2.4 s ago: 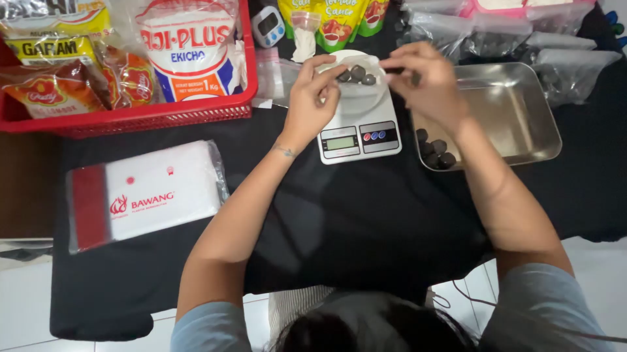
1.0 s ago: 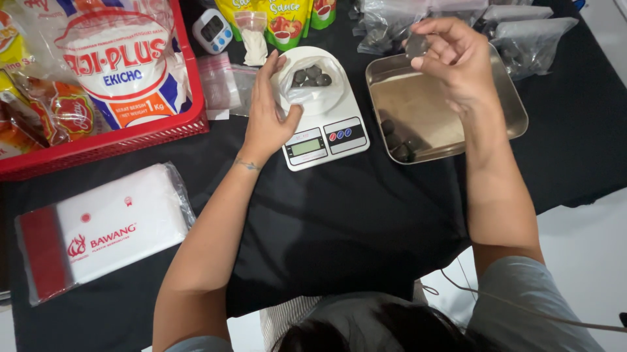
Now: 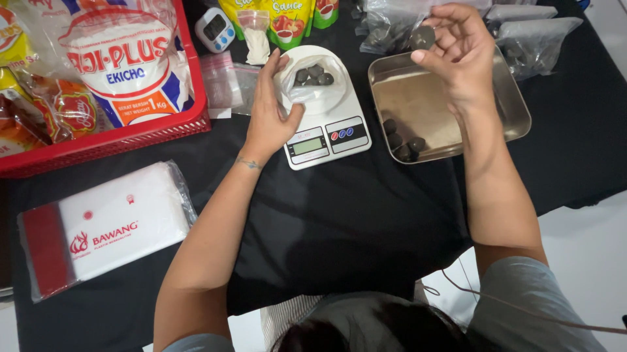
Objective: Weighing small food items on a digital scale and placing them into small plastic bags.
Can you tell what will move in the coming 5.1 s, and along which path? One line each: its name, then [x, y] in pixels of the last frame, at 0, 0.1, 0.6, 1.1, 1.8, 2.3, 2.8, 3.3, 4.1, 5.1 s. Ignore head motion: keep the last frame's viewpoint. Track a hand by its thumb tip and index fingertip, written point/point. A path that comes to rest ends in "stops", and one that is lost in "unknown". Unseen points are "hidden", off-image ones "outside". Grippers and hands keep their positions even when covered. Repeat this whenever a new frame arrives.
dark round food ball: [422, 38] [424, 41] [427, 39] [436, 41] [428, 41] [424, 36] [423, 35] [422, 36] [350, 65] [310, 72]
right hand: [410, 54]/[437, 15] [407, 56]/[437, 13] [410, 54]/[432, 18] [408, 51]/[451, 27] [407, 56]/[438, 29] [408, 52]/[449, 12] [408, 51]/[447, 13] [407, 51]/[444, 15] [349, 80]/[356, 55] [416, 92]/[412, 86]

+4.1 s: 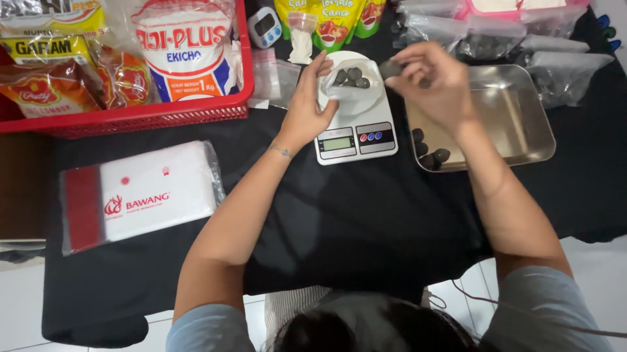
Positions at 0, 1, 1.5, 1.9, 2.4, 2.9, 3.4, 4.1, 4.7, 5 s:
dark round food ball: [390, 69] [346, 74] stops
dark round food ball: [441, 155] [441, 155] [442, 156] [443, 147] [452, 71] [479, 64] [481, 64] [481, 50] stops
right hand: [389, 82]/[399, 59] [449, 102]/[446, 97] [447, 164]/[436, 154] [450, 153]/[439, 141] [451, 80]/[452, 54] [455, 71]/[499, 54] [454, 68]/[499, 58] [465, 60]/[489, 33] [469, 57]/[510, 33] [471, 57]/[518, 20]

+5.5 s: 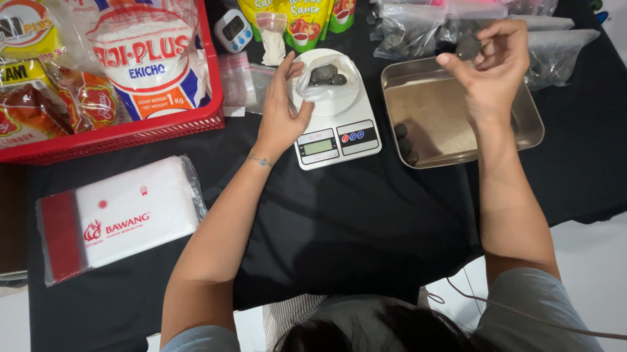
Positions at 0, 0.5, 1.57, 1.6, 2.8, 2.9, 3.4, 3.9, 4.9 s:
dark round food ball: [467, 47] [467, 48] [460, 35] [459, 35] [323, 77] [319, 76] [327, 71] stops
dark round food ball: [401, 130] [401, 130] [401, 130] [401, 130] [401, 130] [401, 130] [401, 130] [401, 130] [427, 66]
small clear plastic bag: [326, 83] [326, 83] [324, 83] [324, 83] [308, 84] [305, 84] [322, 81] stops
right hand: [439, 54]/[486, 38] [438, 52]/[485, 40] [446, 48]/[477, 29] [446, 47]/[475, 28] [311, 87]/[317, 79] [306, 81]/[312, 80] [349, 56]/[341, 35] [416, 125]/[407, 112] [422, 82]/[429, 56]

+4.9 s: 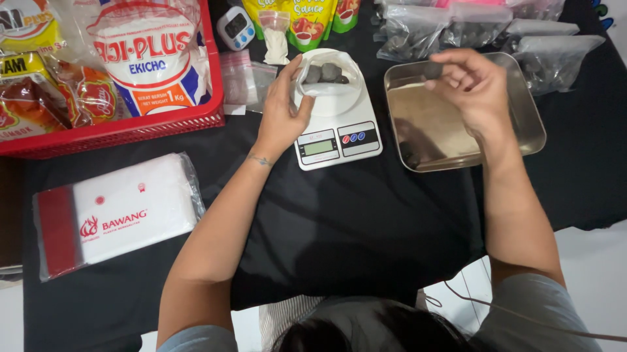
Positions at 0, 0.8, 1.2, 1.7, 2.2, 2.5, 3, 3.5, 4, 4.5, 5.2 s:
dark round food ball: [432, 69] [453, 62] [449, 57] [456, 61] [457, 59] [456, 58] [454, 57] [453, 49] [389, 56] [349, 74] [344, 68]
left hand: [308, 96]/[299, 58] [307, 97]/[301, 59] [308, 97]/[301, 60] [308, 97]/[301, 60] [308, 97]/[301, 59] [308, 96]/[300, 60] [307, 96]/[300, 60] [310, 97]/[302, 62] [313, 94]/[307, 63] [311, 94]/[320, 87] [308, 93]/[317, 87]
right hand: [427, 85]/[434, 59] [434, 73]/[456, 49] [439, 68]/[459, 45] [436, 74]/[467, 40] [437, 71]/[469, 40] [437, 69]/[466, 42] [440, 68]/[465, 43] [444, 62]/[461, 38] [390, 73]/[391, 43] [348, 81]/[346, 69] [358, 64]/[343, 60]

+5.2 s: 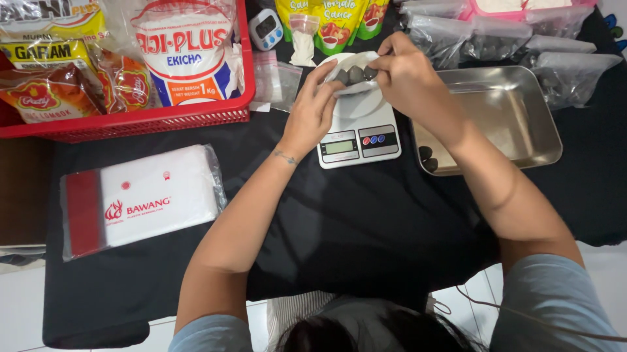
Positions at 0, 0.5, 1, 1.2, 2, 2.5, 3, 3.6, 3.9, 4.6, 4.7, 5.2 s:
dark round food ball: [425, 153] [425, 153] [426, 147] [426, 146] [466, 80] [477, 70] [481, 74] stops
left hand: [334, 93]/[343, 87] [334, 93]/[345, 88] [335, 93]/[344, 88] [334, 93]/[344, 88] [340, 96]/[342, 92] stops
right hand: [383, 69]/[369, 64] [439, 142]/[434, 137] [423, 160]/[418, 151] [422, 159]/[417, 150] [455, 94]/[477, 70] [465, 82]/[479, 57] [463, 84]/[492, 66] [461, 84]/[486, 61] [469, 79]/[490, 57] [469, 82]/[505, 67] [469, 82]/[504, 68] [466, 82]/[498, 68]

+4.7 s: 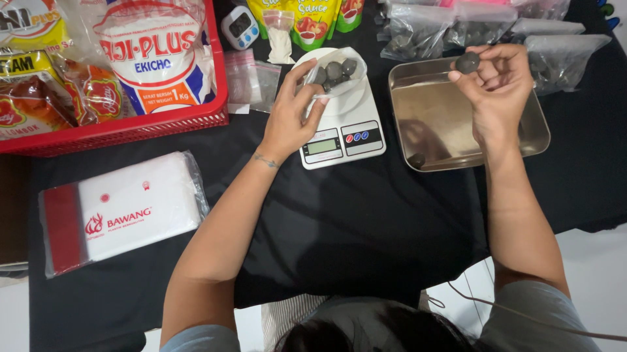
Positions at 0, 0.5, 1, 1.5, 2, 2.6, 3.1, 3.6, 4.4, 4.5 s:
dark round food ball: [467, 63] [464, 62] [468, 64] [469, 63] [467, 55] [438, 55] [385, 55] [331, 73] stops
small clear plastic bag: [338, 77] [338, 77] [338, 77] [337, 77] [337, 77] [337, 78] [336, 79] [323, 81] [329, 79] [329, 78]
right hand: [451, 73]/[486, 56] [448, 73]/[480, 57] [454, 72]/[471, 47] [452, 71]/[480, 51] [454, 69]/[478, 46] [433, 72]/[451, 48] [384, 69]/[393, 47] [333, 85]/[331, 73] [336, 95]/[341, 98] [340, 99]/[341, 95]

